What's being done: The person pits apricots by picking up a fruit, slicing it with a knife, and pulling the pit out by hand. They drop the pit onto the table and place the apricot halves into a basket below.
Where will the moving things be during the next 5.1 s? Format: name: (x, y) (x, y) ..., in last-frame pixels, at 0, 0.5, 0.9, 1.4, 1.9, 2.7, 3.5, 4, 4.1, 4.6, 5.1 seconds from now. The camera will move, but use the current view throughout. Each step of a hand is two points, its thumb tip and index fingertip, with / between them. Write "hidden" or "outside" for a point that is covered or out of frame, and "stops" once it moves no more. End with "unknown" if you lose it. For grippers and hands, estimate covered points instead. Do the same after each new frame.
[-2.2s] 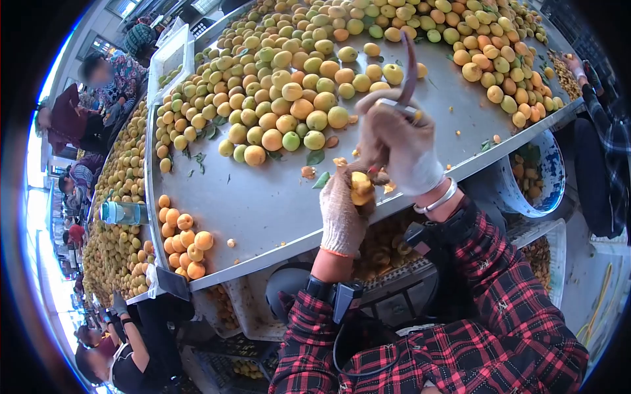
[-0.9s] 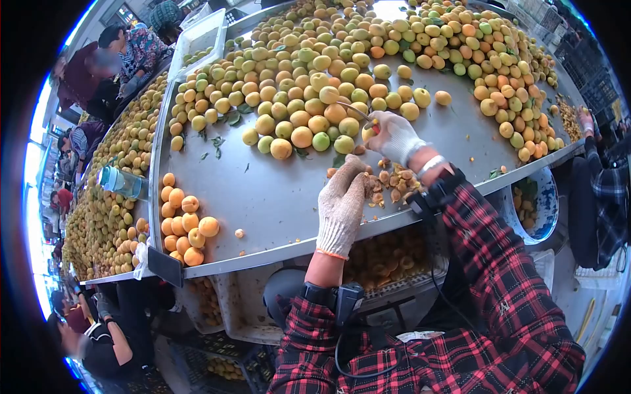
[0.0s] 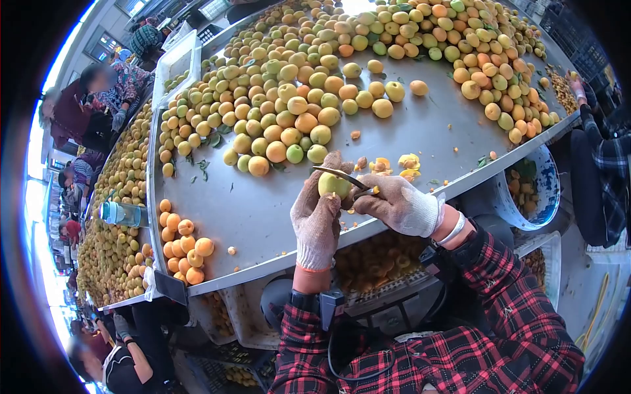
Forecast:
curved knife: (359, 184) (351, 195) (346, 195) (348, 196) (348, 197) (336, 207) (356, 172) (347, 177) (345, 181) (337, 200) (348, 170)
yellow-green apricot: (333, 184) (337, 199) (325, 187) (329, 187) (333, 186) (324, 198) (343, 198) (327, 189) (325, 189) (321, 197) (334, 195)
left hand: (333, 190)/(330, 162) (339, 198)/(338, 176) (333, 189)/(335, 174) (327, 190)/(337, 170) (332, 192)/(335, 172) (337, 203)/(324, 167) (369, 205)/(332, 163) (324, 191)/(325, 171) (314, 189)/(323, 172) (288, 186)/(310, 170) (349, 190)/(322, 162)
right hand: (357, 206)/(353, 195) (347, 218)/(347, 203) (346, 213)/(345, 196) (342, 214)/(346, 195) (345, 211)/(349, 196) (330, 238)/(328, 236) (346, 182)/(345, 196) (327, 192)/(330, 188) (324, 195)/(328, 188) (320, 209)/(329, 197) (333, 175)/(329, 188)

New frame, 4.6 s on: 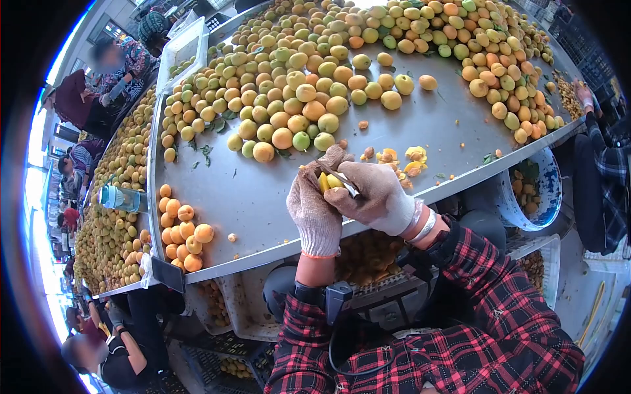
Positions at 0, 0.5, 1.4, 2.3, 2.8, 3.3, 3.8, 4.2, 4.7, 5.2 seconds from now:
curved knife: (347, 185) (358, 157) (385, 151) (402, 128) (423, 119) (422, 150) (366, 168) (354, 175) stops
yellow-green apricot: (330, 182) (343, 181) (314, 184) (378, 205) (389, 216) (392, 237) (352, 169) (351, 168) (351, 170) (357, 172)
left hand: (296, 170)/(319, 155) (360, 176)/(333, 146) (280, 169)/(321, 153) (363, 177)/(371, 185) (404, 221)/(392, 189) (403, 227)/(396, 201) (340, 172)/(345, 151) (342, 179)/(343, 157) (348, 169)/(354, 160) (358, 177)/(366, 178)
right hand: (329, 194)/(339, 182) (343, 160)/(338, 174) (369, 168)/(352, 175) (371, 138)/(363, 134) (399, 131)/(382, 145) (405, 166)/(386, 184) (358, 180)/(362, 154) (353, 183)/(357, 160) (361, 183)/(361, 168) (369, 184)/(359, 166)

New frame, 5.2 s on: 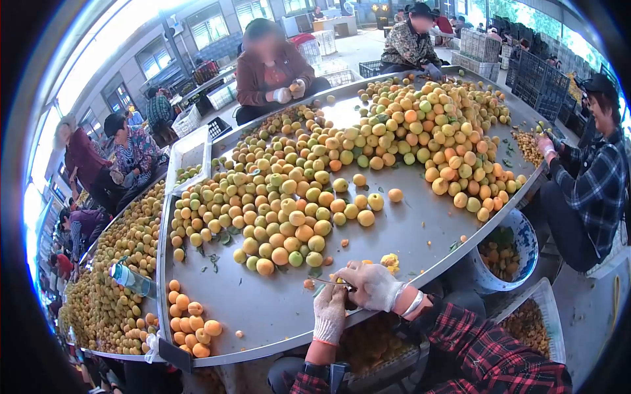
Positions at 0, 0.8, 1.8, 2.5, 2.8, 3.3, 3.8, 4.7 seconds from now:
curved knife: (340, 285) (347, 282) (372, 252) (367, 192) (347, 224) (347, 268) (349, 291) (339, 297)
yellow-green apricot: (340, 282) (338, 289) (340, 296) hidden hidden hidden hidden hidden
large yellow apricot: (376, 202) (376, 202) (376, 202) (371, 200) (337, 237) (314, 282) (326, 296) (323, 290)
yellow-orange apricot: (366, 218) (366, 218) (366, 218) (366, 218) (334, 255) (331, 262) (328, 268) (328, 268)
left hand: (341, 286)/(347, 286) (339, 294)/(345, 288) (346, 302)/(348, 284) (354, 300)/(352, 290) (336, 287)/(332, 275) (318, 291)/(310, 266) (323, 302)/(327, 276) (327, 296)/(327, 276)
right hand: (349, 290)/(341, 278) (345, 287)/(346, 282) (365, 266)/(357, 264) (369, 203)/(373, 197) (342, 249)/(338, 229) (344, 279)/(340, 272) (340, 312)/(335, 305) (333, 307)/(326, 295)

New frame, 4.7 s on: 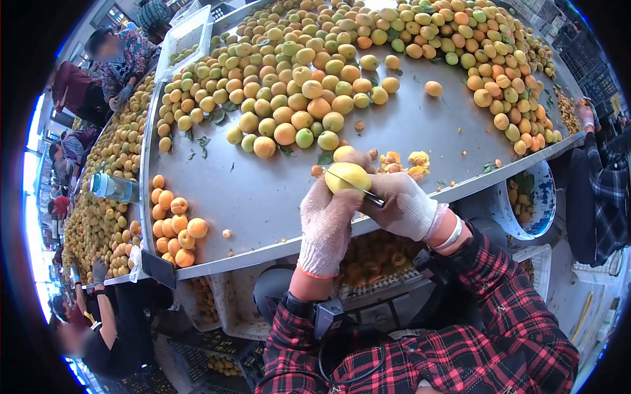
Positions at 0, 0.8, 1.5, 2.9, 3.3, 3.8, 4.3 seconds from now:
curved knife: (366, 194) (396, 293) hidden hidden hidden (395, 354) (392, 340)
large yellow apricot: (347, 180) (401, 327) outside (407, 367) (404, 379) outside outside
left hand: (356, 190)/(355, 162) (402, 312)/(392, 273) (431, 381)/(419, 351) (423, 338)/(407, 330) (421, 353)/(414, 337) (402, 373)/(382, 346) (416, 375)/(403, 352)
right hand: (355, 207)/(348, 189) (385, 301)/(374, 289) (397, 371)/(397, 364) (384, 330)/(379, 318) (375, 351)/(371, 333) (378, 371)/(373, 358) (381, 373)/(374, 364)

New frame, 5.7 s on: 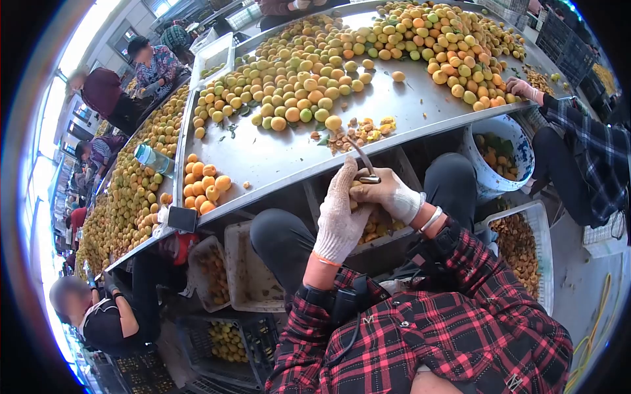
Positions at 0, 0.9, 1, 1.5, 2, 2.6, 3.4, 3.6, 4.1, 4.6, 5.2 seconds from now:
curved knife: (369, 172) (365, 189) (362, 191) (345, 208) (394, 154) (403, 152) (386, 191) (404, 205) (399, 211) (417, 167) (370, 199)
large yellow apricot: (356, 189) (351, 189) (349, 190) (322, 200) (329, 212) (360, 219) (385, 248) (391, 264) (394, 256) (362, 219) (355, 210)
left hand: (364, 203)/(354, 164) (336, 182)/(340, 170) (335, 180)/(339, 168) (296, 181)/(318, 172) (303, 194)/(328, 182) (341, 194)/(358, 188) (394, 237)/(386, 208) (388, 223)/(393, 209) (383, 226)/(388, 215) (355, 207)/(364, 193) (358, 206)/(356, 181)
right hand: (354, 185)/(348, 188) (343, 189)/(341, 196) (341, 191)/(341, 194) (328, 210)/(329, 202) (379, 137)/(359, 148) (375, 146)/(363, 150) (362, 219)/(356, 222) (380, 241)/(370, 241) (368, 241)/(363, 240) (376, 186)/(370, 184) (354, 197)/(350, 213)

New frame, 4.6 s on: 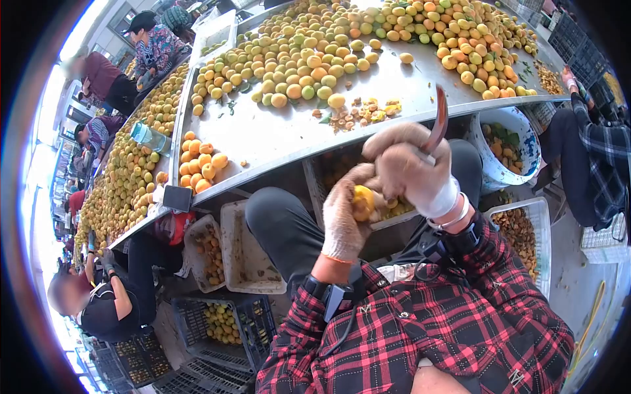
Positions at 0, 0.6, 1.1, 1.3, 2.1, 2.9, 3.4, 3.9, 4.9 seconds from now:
curved knife: (429, 150) (373, 182) (367, 170) (383, 107) (325, 93) (353, 193) (356, 201) (350, 198) (346, 200)
large yellow apricot: (363, 203) (356, 193) (317, 183) (334, 189) hidden hidden hidden hidden hidden
yellow-orange apricot: (336, 101) (336, 101) (336, 101) (336, 101) (311, 108) (328, 191) (332, 199) (334, 196) (333, 194)
left hand: (356, 189)/(366, 175) (359, 189)/(358, 161) (301, 167)/(313, 153) (325, 175)/(328, 164) (312, 171)/(321, 160) (320, 190)/(328, 172) (327, 195)/(332, 175) (337, 197)/(344, 185) (337, 198)/(336, 182)
right hand: (382, 167)/(375, 165) (356, 179)/(350, 196) (344, 182)/(340, 175) (361, 114)/(363, 108) (314, 111)/(314, 105) (341, 211)/(340, 209) (345, 219)/(343, 215) (345, 214)/(341, 210) (339, 209)/(333, 204)

